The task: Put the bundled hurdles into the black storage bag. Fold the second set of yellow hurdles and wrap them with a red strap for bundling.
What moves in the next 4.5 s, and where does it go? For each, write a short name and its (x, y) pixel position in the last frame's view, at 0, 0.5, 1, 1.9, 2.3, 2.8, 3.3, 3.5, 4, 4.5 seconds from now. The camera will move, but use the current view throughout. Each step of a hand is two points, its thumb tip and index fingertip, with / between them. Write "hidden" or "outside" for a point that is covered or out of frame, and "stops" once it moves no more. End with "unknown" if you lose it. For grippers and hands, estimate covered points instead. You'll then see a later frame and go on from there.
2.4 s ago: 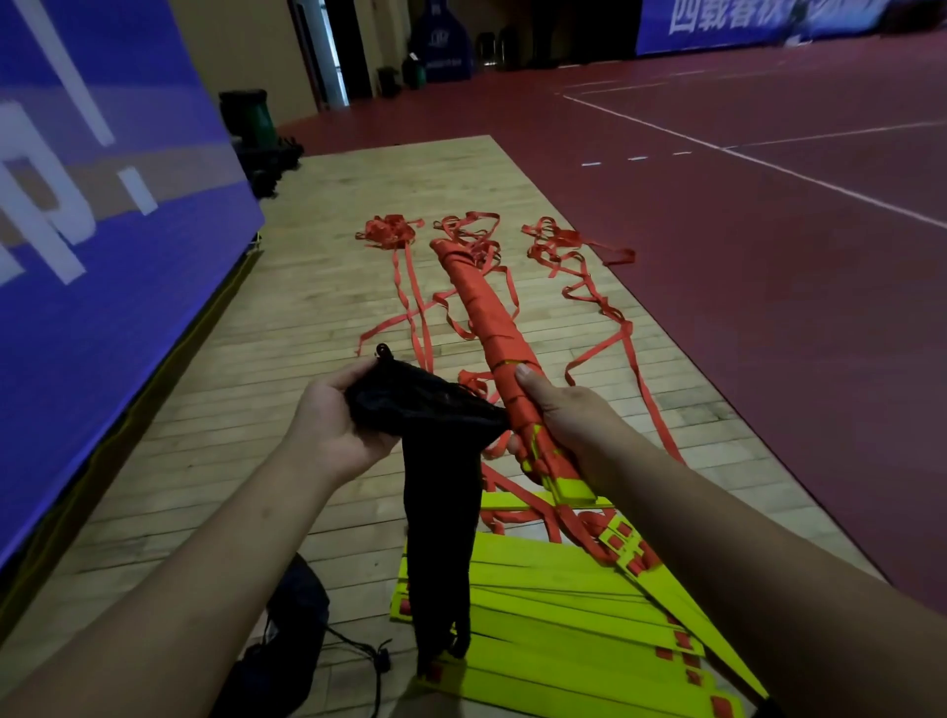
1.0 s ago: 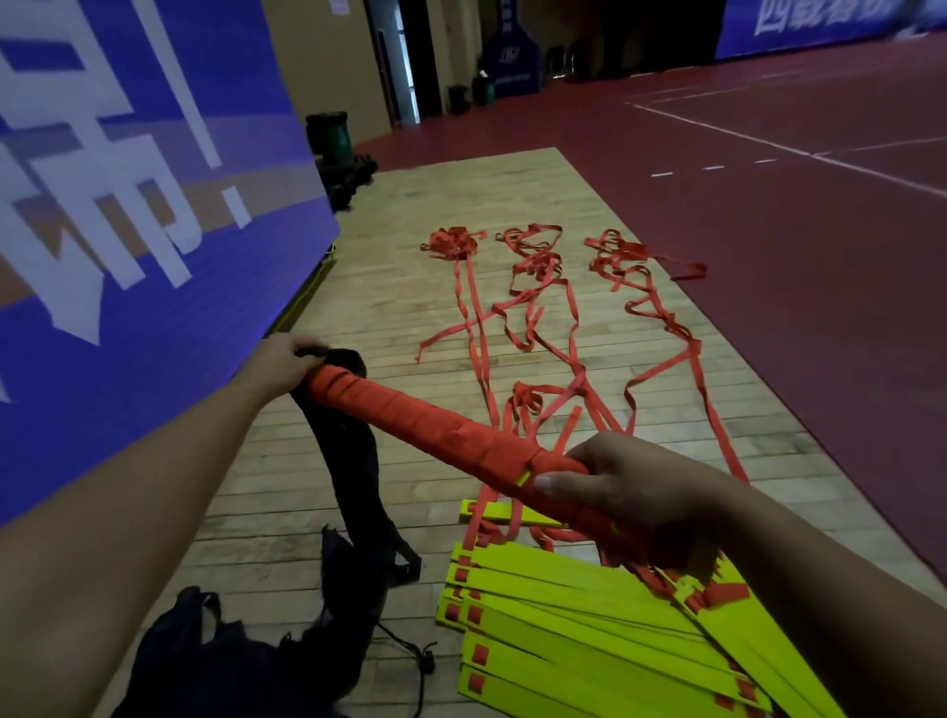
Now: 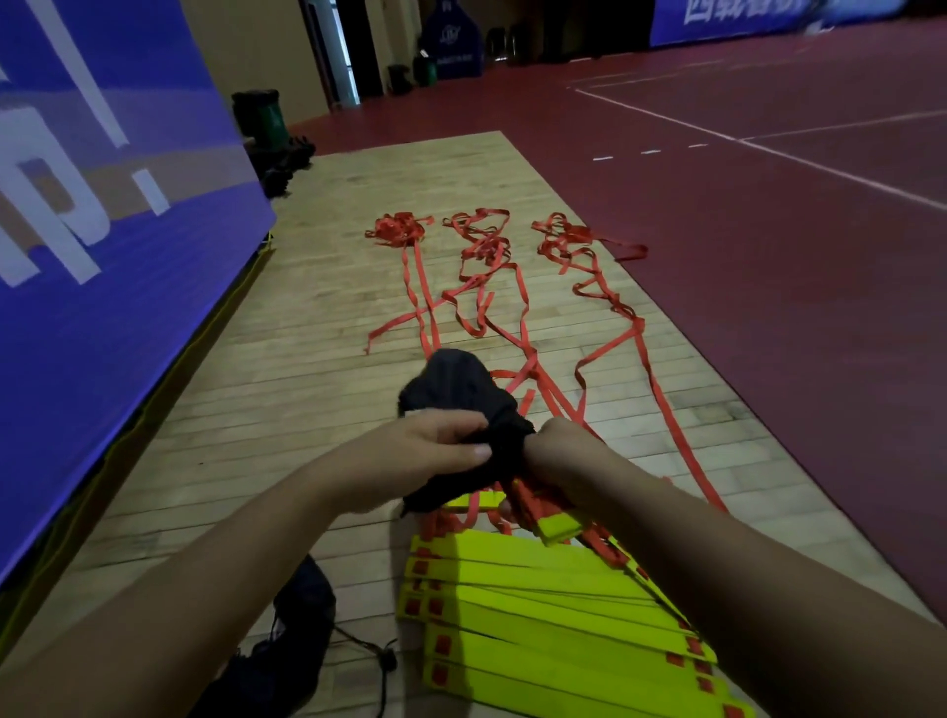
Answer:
red-wrapped hurdle bundle: (540, 506) (464, 423) hidden hidden hidden hidden hidden hidden hidden hidden
long black storage bag: (459, 407) (474, 459) (479, 440) (361, 444) (366, 549) (404, 601) (364, 601) stops
black drawstring storage bag: (284, 647) (284, 647) (284, 647) (284, 647) (284, 647) (236, 669) (220, 601) stops
set of yellow hurdle slats: (570, 644) (570, 644) (570, 644) (570, 644) (570, 644) (570, 644) (570, 644) (570, 644) (573, 657) (562, 664)
left hand: (490, 451)/(487, 460) (417, 396)/(418, 362) (363, 350)/(371, 348) (335, 519)/(348, 477) (345, 510)/(355, 510) (263, 657)/(280, 647) (335, 583)/(332, 577) (412, 592)/(408, 575) (416, 621)/(431, 588) (416, 642)/(429, 613)
right hand: (526, 456)/(522, 464) (534, 404)/(521, 410) (517, 367)/(495, 368) (314, 326)/(338, 321) (349, 609)/(366, 592) (374, 608)/(383, 596) (427, 588)/(441, 585) (513, 616)/(531, 595) (541, 675)/(541, 655) (519, 675)/(529, 685)

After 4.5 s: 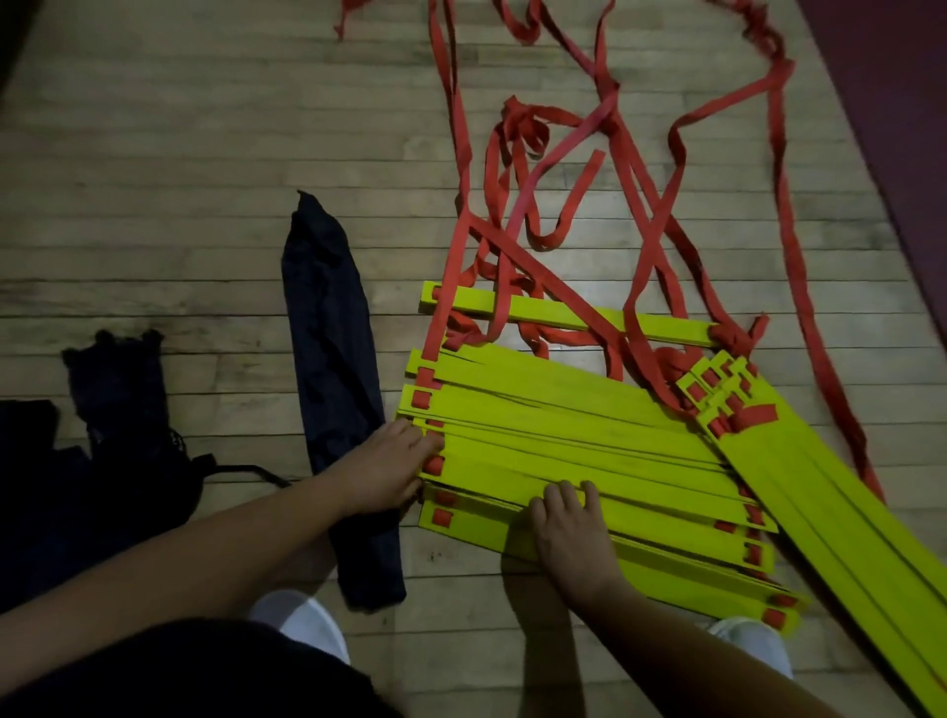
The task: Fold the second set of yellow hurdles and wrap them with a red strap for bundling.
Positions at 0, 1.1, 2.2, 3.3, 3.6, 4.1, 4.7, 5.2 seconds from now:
set of yellow hurdle slats: (592, 511) (785, 300) outside (769, 239) (705, 279) (595, 313) (417, 366) (581, 319)
right hand: (552, 532)/(558, 536) outside unknown

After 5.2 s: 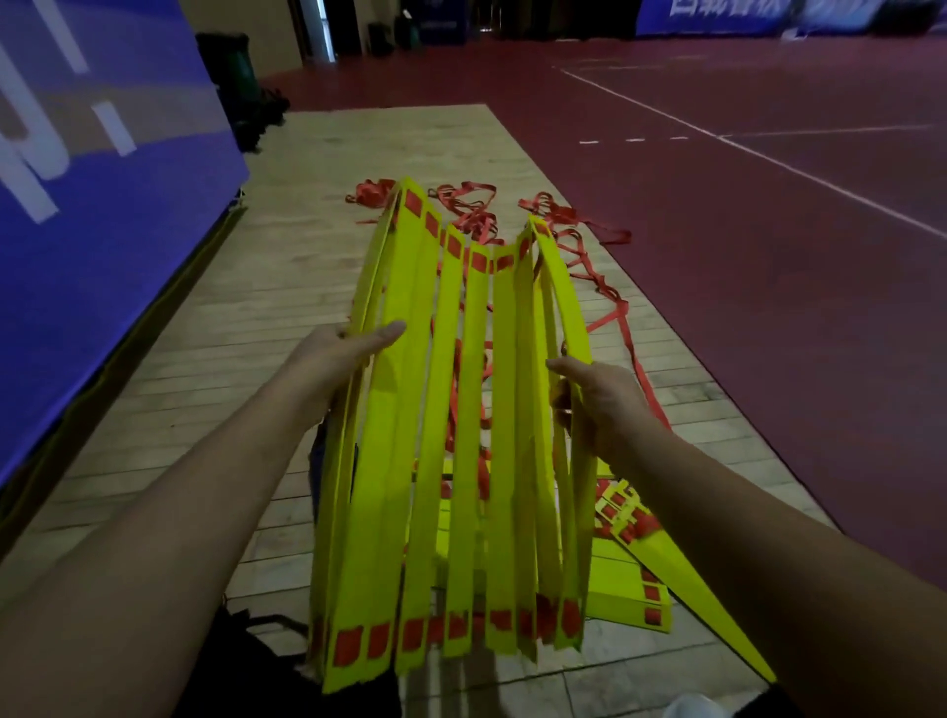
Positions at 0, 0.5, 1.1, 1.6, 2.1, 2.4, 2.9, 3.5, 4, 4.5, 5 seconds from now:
set of yellow hurdle slats: (459, 437) (482, 358) (522, 388) (518, 395) (508, 392) (517, 400) (503, 419) (512, 413) (506, 411) (502, 414) (503, 421)
left hand: (400, 323)/(390, 343) (387, 340)/(411, 326) (459, 328)/(490, 313) (441, 316)/(453, 330) (447, 318)/(477, 317) (478, 331)/(490, 328) (471, 328)/(504, 327) (483, 336)/(494, 348) (472, 327)/(480, 349) (471, 296)/(501, 335) (452, 312)/(491, 331)
right hand: (545, 362)/(558, 375) (545, 303)/(543, 292) (583, 323)/(572, 329) (548, 314)/(562, 305) (544, 304)/(549, 301) (554, 312)/(550, 316) (481, 372)/(485, 350) (539, 335)/(535, 331) (515, 345)/(508, 348) (476, 344)/(481, 365) (485, 380)/(488, 352)

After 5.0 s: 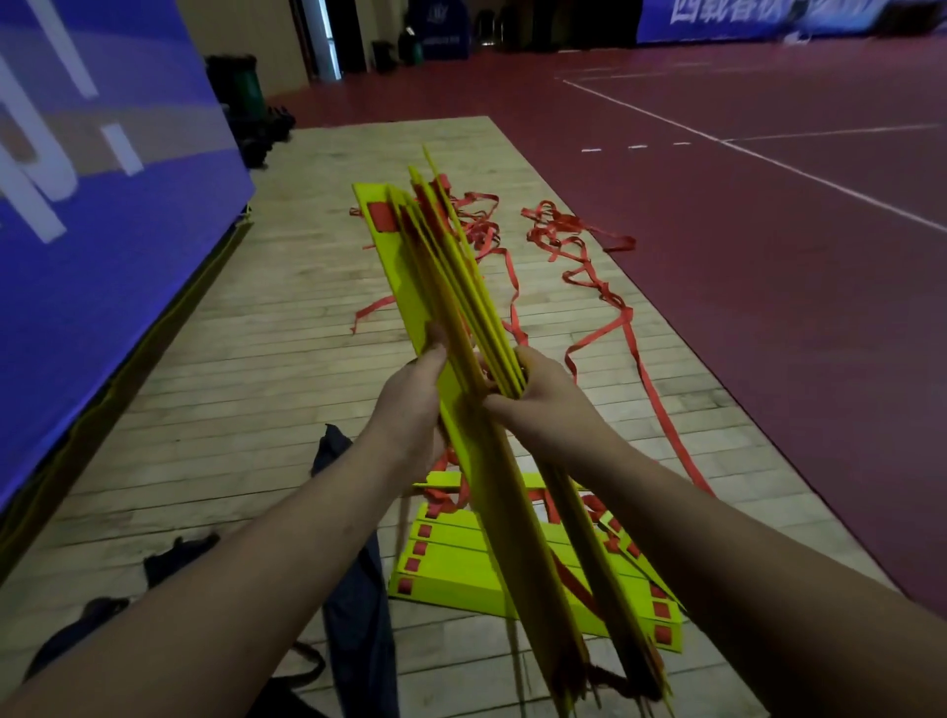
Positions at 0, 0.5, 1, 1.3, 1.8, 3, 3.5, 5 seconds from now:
set of yellow hurdle slats: (496, 437) (502, 413) (501, 420) (501, 410) (511, 410) (484, 436) (473, 458) (544, 402)
left hand: (442, 326)/(482, 344) (471, 315)/(470, 330) (478, 353)/(476, 331) (470, 350)/(476, 331) (490, 331)/(498, 352) (430, 308)/(470, 344) (407, 297)/(410, 324) (405, 332)/(381, 337)
right hand: (477, 395)/(481, 365) (520, 339)/(512, 342) (490, 358)/(504, 332) (509, 340)/(514, 329) (492, 340)/(492, 333) (462, 372)/(453, 405) (436, 496)/(451, 461) (513, 420)/(519, 408)

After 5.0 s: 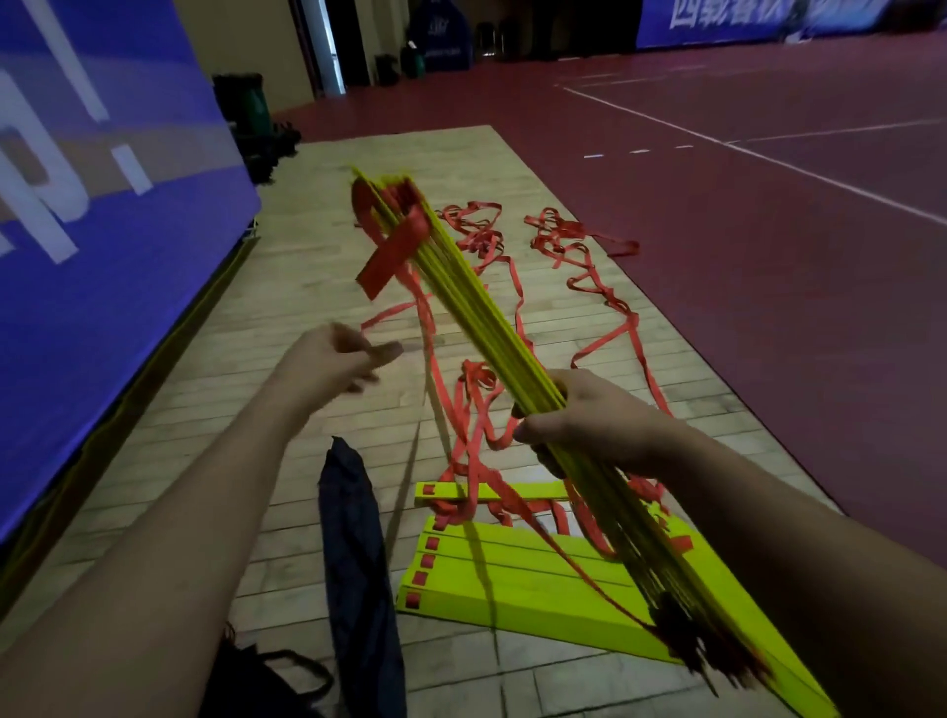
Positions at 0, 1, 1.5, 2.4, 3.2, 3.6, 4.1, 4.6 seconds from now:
set of yellow hurdle slats: (547, 415) (622, 342) (663, 351) (609, 544) (592, 507) (592, 480) (583, 474) (515, 457)
long red strap: (429, 340) (429, 340) (468, 419) (471, 489) (399, 408) (453, 398) (416, 417) (422, 386)
left hand: (407, 347)/(384, 351) (582, 520)/(554, 446) (592, 533)/(573, 458) (472, 525)/(484, 487) (432, 441)/(425, 440) (494, 443)/(495, 437) (460, 409)/(469, 416) (472, 369)/(463, 411)
right hand: (517, 434)/(523, 421) (590, 301)/(591, 309) (644, 293)/(648, 302) (527, 550)/(520, 531) (532, 500)/(535, 490) (504, 431)/(515, 421) (490, 444)/(501, 423) (479, 448)/(494, 393)

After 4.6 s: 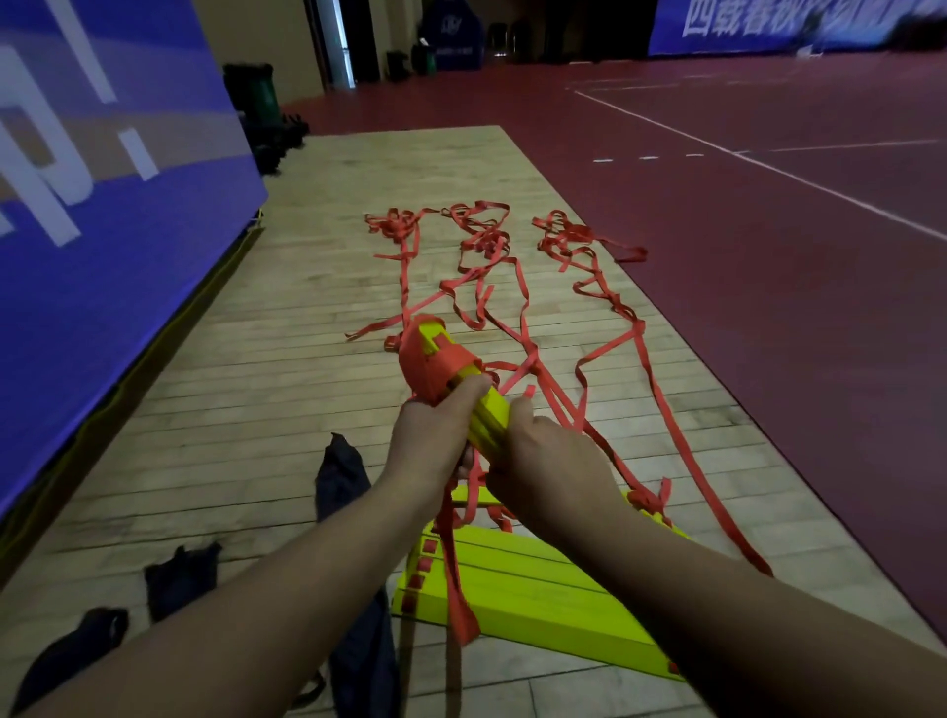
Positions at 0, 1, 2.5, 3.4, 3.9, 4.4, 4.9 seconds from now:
set of yellow hurdle slats: (525, 466) (563, 484) (577, 473) (480, 476) (530, 479) (492, 454) (524, 476)
long red strap: (440, 392) (403, 392) (412, 382) (399, 315) (422, 346) (394, 291) (412, 323)
left hand: (485, 373)/(474, 416) (452, 356)/(438, 394) (443, 340)/(456, 384) (438, 343)/(463, 333) (472, 351)/(462, 394) (436, 324)/(451, 333) (452, 338)/(458, 394)
right hand: (488, 455)/(505, 398) (490, 445)/(502, 437) (500, 413)/(509, 437) (460, 491)/(448, 486) (464, 448)/(486, 421) (486, 416)/(458, 473) (470, 441)/(478, 459)

